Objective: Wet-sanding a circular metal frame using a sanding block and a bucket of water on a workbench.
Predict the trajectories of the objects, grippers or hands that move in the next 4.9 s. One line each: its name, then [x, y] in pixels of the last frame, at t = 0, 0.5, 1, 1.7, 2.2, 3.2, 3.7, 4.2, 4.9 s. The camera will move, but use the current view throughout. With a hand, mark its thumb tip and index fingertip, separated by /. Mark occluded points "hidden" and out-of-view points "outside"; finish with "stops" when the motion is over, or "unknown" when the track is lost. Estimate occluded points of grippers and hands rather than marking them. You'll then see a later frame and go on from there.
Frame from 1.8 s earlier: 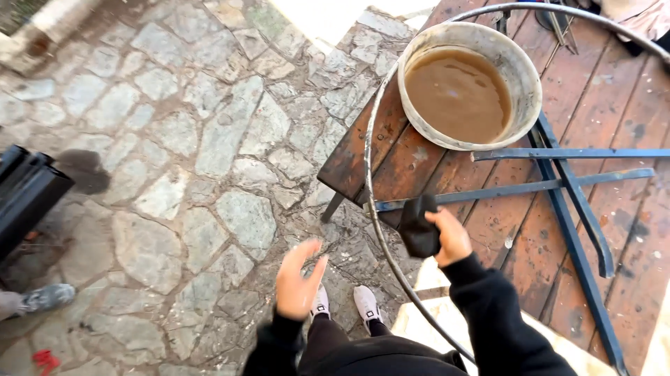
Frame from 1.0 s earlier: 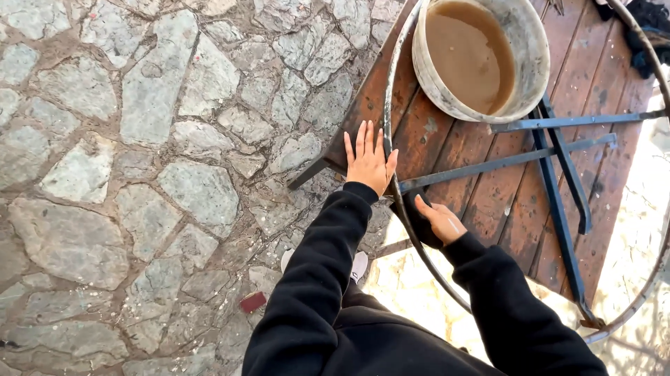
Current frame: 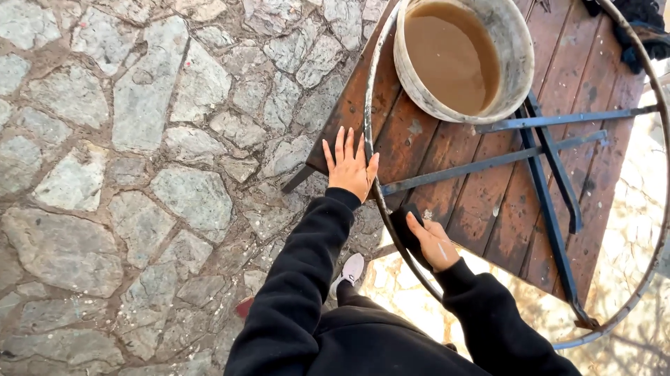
black sandpaper sheet: [409, 232] [405, 231] [403, 217] [402, 218] [408, 228] [410, 234] [421, 251] [414, 250] [429, 270]
left hand: [379, 155]/[364, 135] [378, 154]/[364, 136] [378, 153]/[366, 138] [380, 154]/[368, 138] [380, 154]/[370, 141] [380, 156]/[369, 142] [365, 197]/[339, 171] [356, 276]/[330, 259] [359, 301]/[333, 289]
right hand: [403, 213]/[402, 233] [400, 214]/[400, 235] [397, 202]/[398, 224] [400, 203]/[400, 223] [402, 207]/[403, 230] [407, 217]/[408, 243] [414, 232]/[419, 254] [410, 237]/[414, 257] [422, 253]/[425, 273]

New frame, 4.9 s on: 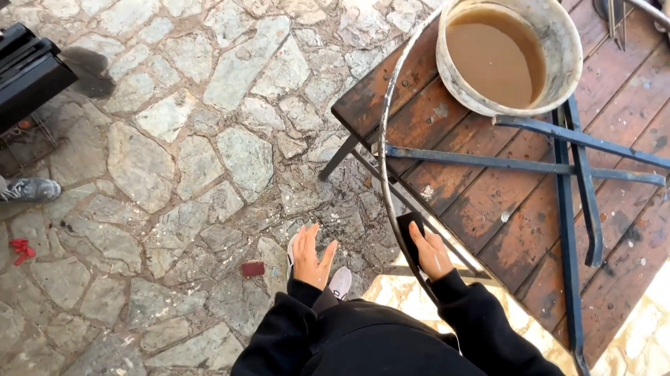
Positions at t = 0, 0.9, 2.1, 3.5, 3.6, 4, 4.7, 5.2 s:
black sandpaper sheet: [411, 238] [416, 199] [400, 176] [398, 173] [399, 190] [408, 184] [399, 186] [413, 218]
left hand: [336, 243]/[318, 226] [276, 193]/[265, 183] [278, 185]/[271, 179] [286, 194]/[279, 190] [288, 196]/[281, 191] [298, 209]/[292, 203] [293, 215]/[286, 210] [301, 230]/[294, 224]
right hand: [409, 218]/[408, 242] [413, 173]/[415, 192] [400, 153]/[405, 175] [400, 158]/[396, 179] [400, 169]/[396, 189] [392, 163]/[395, 181] [397, 167]/[395, 190] [414, 208]/[413, 231]

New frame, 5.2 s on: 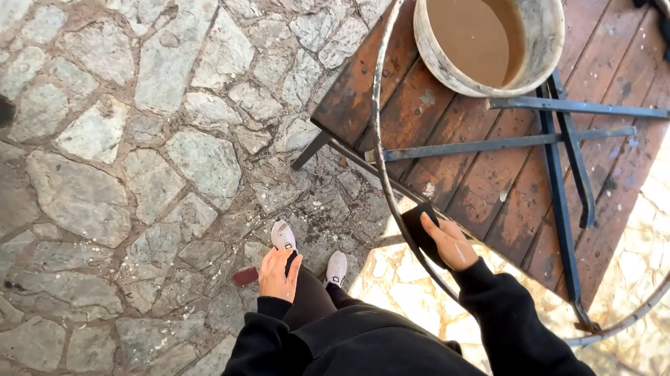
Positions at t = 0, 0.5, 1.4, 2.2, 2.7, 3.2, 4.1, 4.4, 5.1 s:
black sandpaper sheet: [423, 232] [460, 278] [440, 265] [412, 223] [415, 213] [408, 164] [398, 112] [401, 166] [407, 159]
left hand: [304, 261]/[294, 253] [326, 279]/[318, 270] [331, 306]/[321, 295] [309, 281]/[302, 272] [279, 247]/[274, 241] [270, 236]/[263, 230] [273, 241]/[263, 236] [269, 247]/[259, 240] [280, 257]/[270, 249]
right hand: [422, 221]/[425, 245] [465, 263]/[465, 282] [439, 259]/[456, 280] [406, 223]/[414, 227] [388, 259]/[384, 203] [380, 226]/[378, 168] [382, 182]/[369, 130] [394, 215]/[377, 180] [401, 215]/[380, 177]

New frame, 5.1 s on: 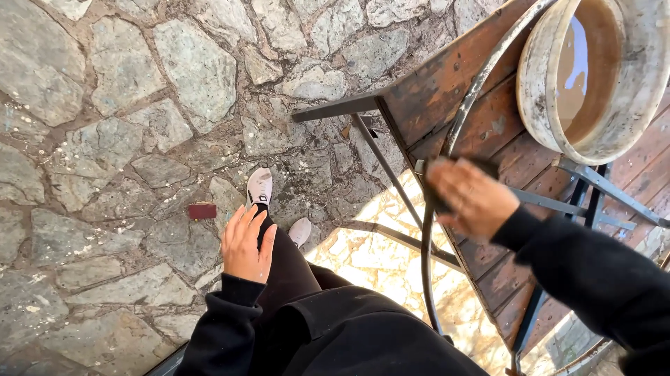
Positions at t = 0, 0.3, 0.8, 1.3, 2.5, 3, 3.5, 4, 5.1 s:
black sandpaper sheet: [464, 180] [447, 213] [491, 124] [468, 155] [455, 198] [472, 144] [467, 150] [457, 179] [485, 124]
left hand: [274, 226]/[265, 213] [277, 228]/[267, 215] [271, 231]/[263, 217] [255, 235]/[243, 219] [244, 248]/[228, 230] [238, 227]/[227, 202] [237, 208]/[228, 183] [239, 192]/[231, 166] [246, 182]/[239, 159]
right hand: [429, 234]/[426, 187] [423, 260]/[415, 216] [433, 179]/[440, 134] [416, 225]/[424, 172] [423, 261]/[421, 194] [431, 218]/[435, 143] [433, 216]/[435, 149] [425, 247]/[423, 176] [428, 214]/[431, 147]

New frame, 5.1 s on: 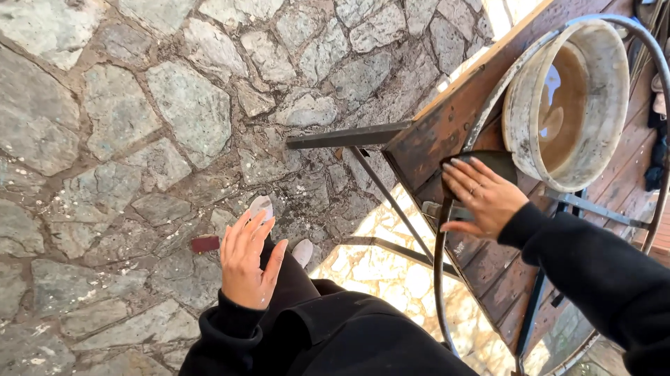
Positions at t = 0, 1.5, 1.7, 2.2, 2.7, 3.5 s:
black sandpaper sheet: [484, 170] [451, 240] [444, 258] [447, 253] [455, 285] [456, 202]
left hand: [283, 245]/[274, 224] [292, 259]/[281, 237] [297, 269]/[286, 246] [321, 316]/[311, 293] outside/[316, 354] outside/[310, 372]
right hand: [441, 251]/[437, 190] [433, 307]/[424, 248] [423, 315]/[421, 261] [417, 321]/[418, 259] [426, 341]/[422, 291] [401, 261]/[413, 210]

